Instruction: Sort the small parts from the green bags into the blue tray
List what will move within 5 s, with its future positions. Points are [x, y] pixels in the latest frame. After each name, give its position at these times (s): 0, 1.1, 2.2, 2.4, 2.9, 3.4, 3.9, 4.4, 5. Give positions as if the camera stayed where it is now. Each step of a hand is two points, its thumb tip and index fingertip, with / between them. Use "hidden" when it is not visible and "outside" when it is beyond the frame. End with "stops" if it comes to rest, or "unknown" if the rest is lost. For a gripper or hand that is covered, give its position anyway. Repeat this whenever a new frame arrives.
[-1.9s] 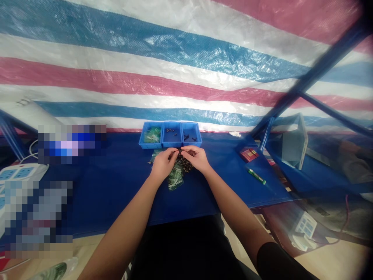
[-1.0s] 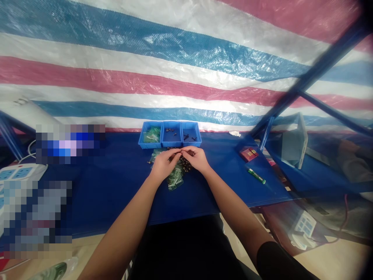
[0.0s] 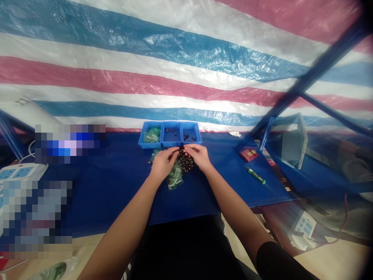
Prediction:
small black connector part: hidden [190, 151] [181, 150] stops
right hand: [186, 147]/[184, 147] [190, 152]/[191, 150] [182, 151]/[182, 149] stops

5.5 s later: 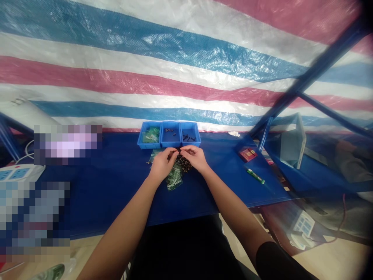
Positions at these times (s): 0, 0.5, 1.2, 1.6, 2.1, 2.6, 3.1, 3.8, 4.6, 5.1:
small black connector part: hidden hidden hidden hidden hidden hidden hidden hidden [186, 155] [183, 147]
right hand: [181, 152]/[181, 150] [181, 153]/[180, 150] [181, 153]/[180, 150] [181, 152]/[180, 150] [181, 153]/[181, 152] [181, 152]/[181, 153] [182, 151]/[181, 150] [186, 148]/[185, 147] [187, 156]/[186, 158] [186, 149]/[182, 145]

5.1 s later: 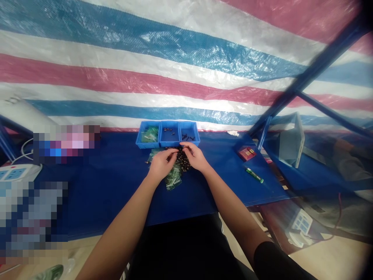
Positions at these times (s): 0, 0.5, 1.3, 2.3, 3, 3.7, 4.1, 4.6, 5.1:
right hand: [185, 149]/[181, 145] [180, 151]/[180, 151] stops

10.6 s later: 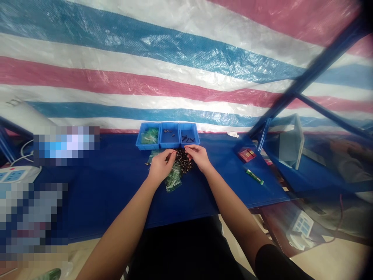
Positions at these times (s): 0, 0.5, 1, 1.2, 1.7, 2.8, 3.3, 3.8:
small black connector part: hidden hidden hidden hidden [194, 162] [178, 151] stops
right hand: [186, 148]/[185, 147] [192, 148]/[189, 147] [195, 164]/[194, 160] [197, 173]/[197, 166] [194, 164]/[194, 163] [181, 155]/[180, 151] stops

